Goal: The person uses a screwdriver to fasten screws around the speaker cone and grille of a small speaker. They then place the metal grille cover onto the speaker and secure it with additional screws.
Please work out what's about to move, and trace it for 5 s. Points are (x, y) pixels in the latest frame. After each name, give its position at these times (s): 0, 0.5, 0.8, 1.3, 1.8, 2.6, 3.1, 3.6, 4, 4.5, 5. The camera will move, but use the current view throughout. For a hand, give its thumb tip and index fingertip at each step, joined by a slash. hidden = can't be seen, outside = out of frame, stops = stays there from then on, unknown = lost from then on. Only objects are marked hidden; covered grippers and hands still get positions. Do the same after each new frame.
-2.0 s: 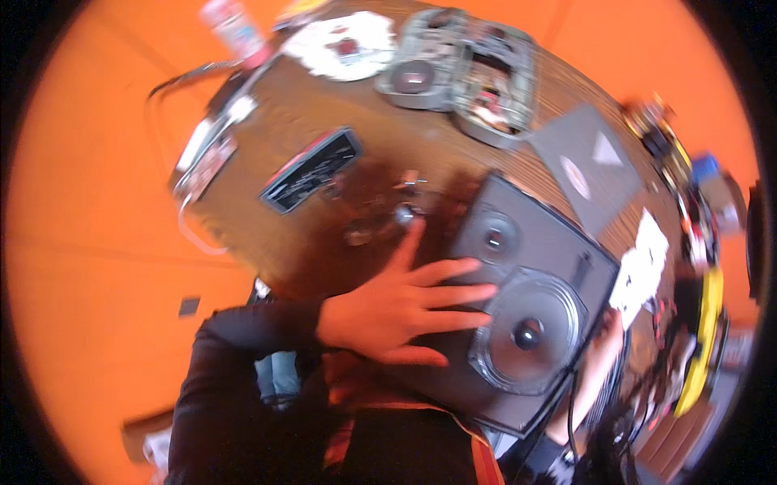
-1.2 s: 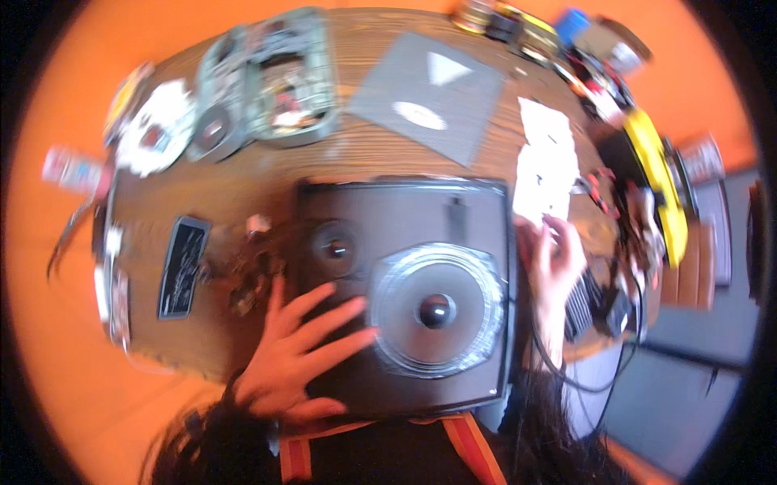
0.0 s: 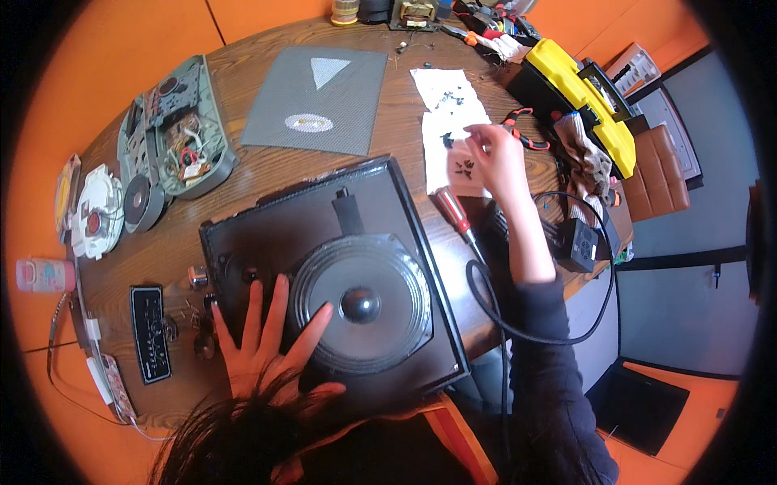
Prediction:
yellow-handled screwdriver: hidden hidden hidden hidden hidden (468, 202) (435, 285) (423, 262) (464, 218) (518, 213) (499, 203)
small black screw: hidden (459, 123) (466, 196) (410, 294) (278, 279) (331, 282) (337, 285) (341, 287) (386, 260) (423, 225) (415, 222)
left hand: (343, 384)/(322, 312) (334, 366)/(318, 309) (325, 306)/(344, 267) (363, 315)/(369, 311) (282, 289)/(281, 266) (328, 287)/(310, 276) (334, 309)/(328, 288) (341, 299)/(339, 272) (359, 315)/(339, 266) (382, 366)/(401, 295) (378, 368)/(400, 302)
right hand: (468, 139)/(466, 127) (463, 120)/(456, 120) (471, 193)/(450, 191) (442, 254)/(428, 246) (454, 197)/(464, 174) (539, 155)/(516, 118) (502, 245)/(600, 145) (456, 229)/(543, 130) (480, 204)/(519, 152) (524, 190)/(649, 155) (511, 178)/(637, 135)

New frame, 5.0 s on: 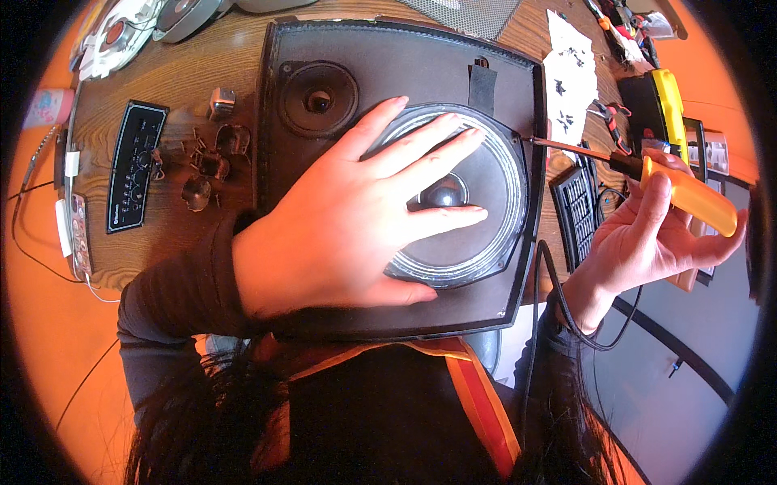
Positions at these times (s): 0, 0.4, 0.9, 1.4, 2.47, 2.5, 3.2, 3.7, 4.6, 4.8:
yellow-handled screwdriver: (647, 173) (665, 186) (658, 226) (653, 196) (641, 142) (643, 147) (639, 151) (633, 146) (632, 126) (633, 128)
small black screw: (529, 141) (551, 135) (560, 167) (545, 147) (522, 141) (525, 143) (520, 141) (512, 141) (522, 139) (519, 140)
left hand: (417, 284)/(482, 216) (417, 277)/(488, 198) (438, 249)/(501, 157) (430, 250)/(500, 163) (395, 352)/(432, 264) (394, 352)/(432, 265) unknown
right hand: (650, 159)/(740, 207) (676, 185)/(734, 233) (672, 230)/(716, 269) (657, 196)/(725, 246) unknown

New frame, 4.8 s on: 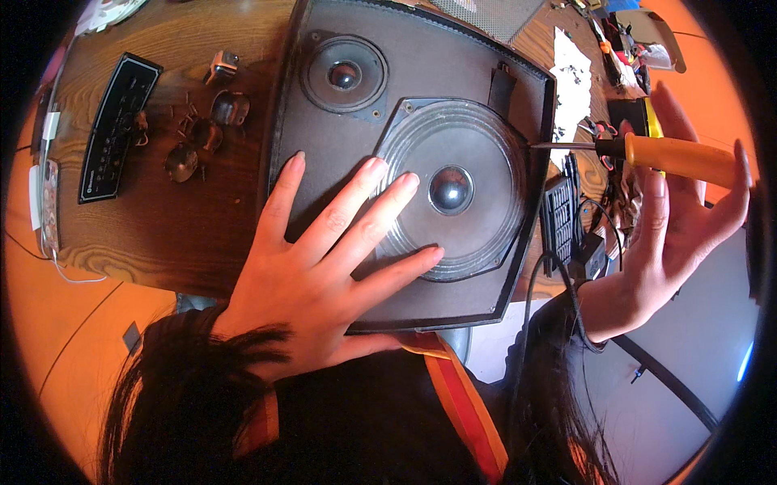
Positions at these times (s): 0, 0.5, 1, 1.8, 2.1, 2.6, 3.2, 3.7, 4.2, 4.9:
right hand: (660, 150)/(736, 140) (661, 152)/(738, 153) (649, 146)/(725, 138) (642, 155)/(716, 139) (645, 149)/(718, 139) (624, 165)/(713, 147) (625, 171)/(713, 132) (616, 148)/(721, 152) (630, 164)/(717, 149) (623, 149)/(706, 116)

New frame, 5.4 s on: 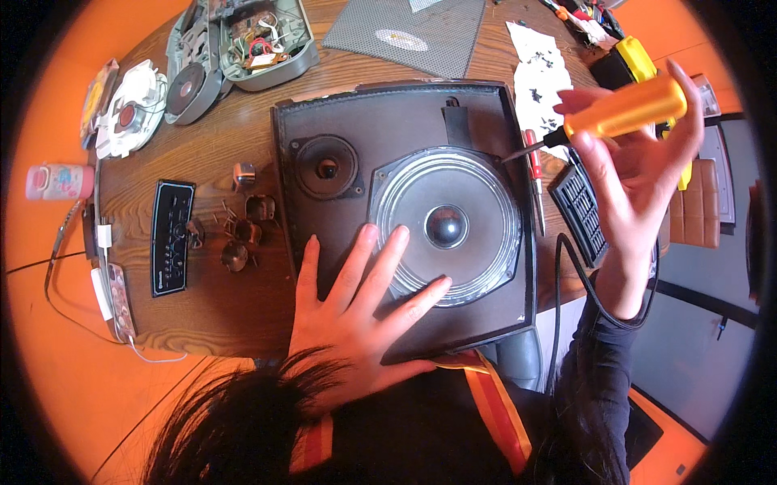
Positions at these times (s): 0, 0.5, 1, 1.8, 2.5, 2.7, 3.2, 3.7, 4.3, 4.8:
yellow-handled screwdriver: (588, 124) (556, 328) (544, 453) (596, 129) (597, 126) (611, 119) (672, 243) (650, 289) (599, 136) (512, 132)
small black screw: hidden hidden hidden hidden (527, 58) (566, 67) (498, 236) (482, 249) (433, 155) (394, 170)
left hand: (420, 366)/(444, 282) (423, 358)/(422, 273) (415, 354)/(422, 274) (519, 78)/(525, 74) (525, 54)/(531, 48) (558, 71)/(564, 58) (463, 239)/(459, 192) (457, 250)/(446, 221) (435, 348)/(421, 248) (441, 365)/(428, 259)
right hand: (575, 125)/(663, 59) (567, 384)/(535, 260) (543, 396)/(607, 397) (606, 121)/(631, 137) (607, 125)/(632, 140) (620, 122)/(653, 136) unknown

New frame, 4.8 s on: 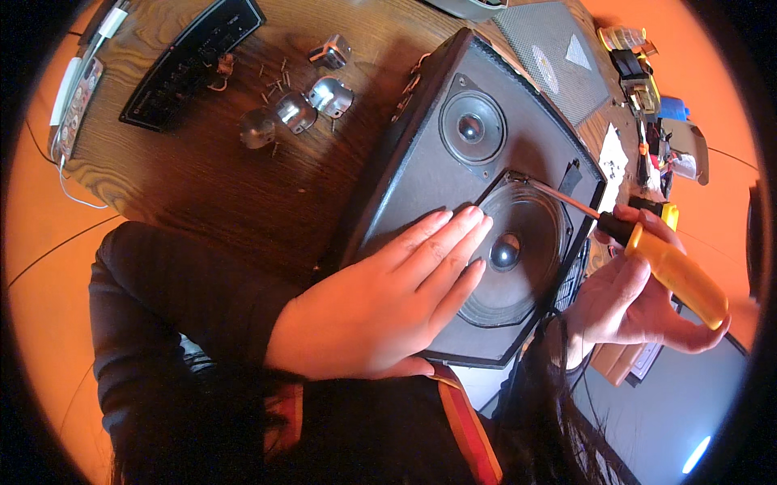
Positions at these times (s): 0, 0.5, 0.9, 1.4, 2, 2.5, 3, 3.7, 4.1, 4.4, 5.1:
yellow-handled screwdriver: (635, 240) (639, 261) (642, 256) (643, 215) (646, 213) (647, 203) (633, 207) (630, 217) (634, 200) (631, 209) (630, 212)
left hand: (422, 368)/(476, 267) (424, 369)/(475, 268) (427, 366)/(474, 263) (425, 369)/(474, 265) (430, 367)/(475, 266) (526, 427)/(567, 410) (436, 390)/(474, 332) (407, 387)/(471, 313) (408, 383)/(469, 312) (411, 378)/(469, 309) (405, 389)/(472, 314)
right hand: (640, 245)/(723, 296) (646, 288)/(718, 355) (657, 267)/(717, 290) (662, 226)/(747, 248) (681, 218)/(749, 226) (678, 218)/(741, 220) unknown

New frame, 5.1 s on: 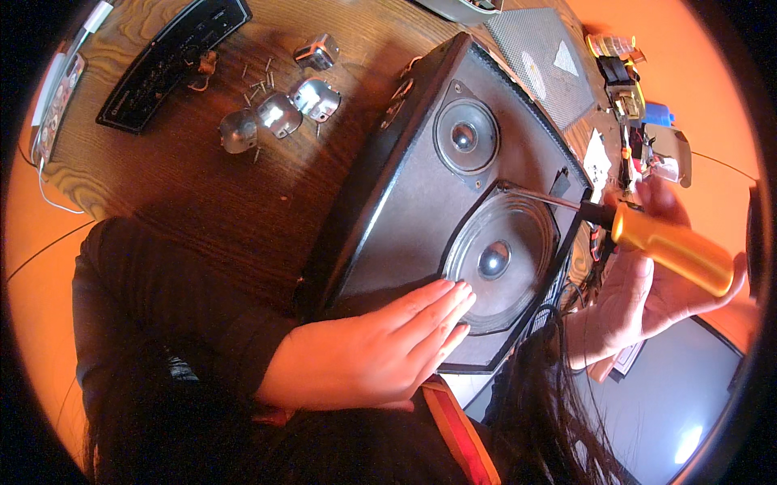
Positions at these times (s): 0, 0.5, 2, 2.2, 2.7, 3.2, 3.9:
yellow-handled screwdriver: (622, 223) (621, 221) (620, 217) (618, 208) (621, 207) (620, 216) (616, 229)
right hand: (656, 236)/(739, 241) (630, 229)/(745, 233) (631, 244)/(741, 203) (634, 211)/(745, 226) (645, 210)/(743, 195) (652, 239)/(727, 240) (655, 248)/(741, 263)

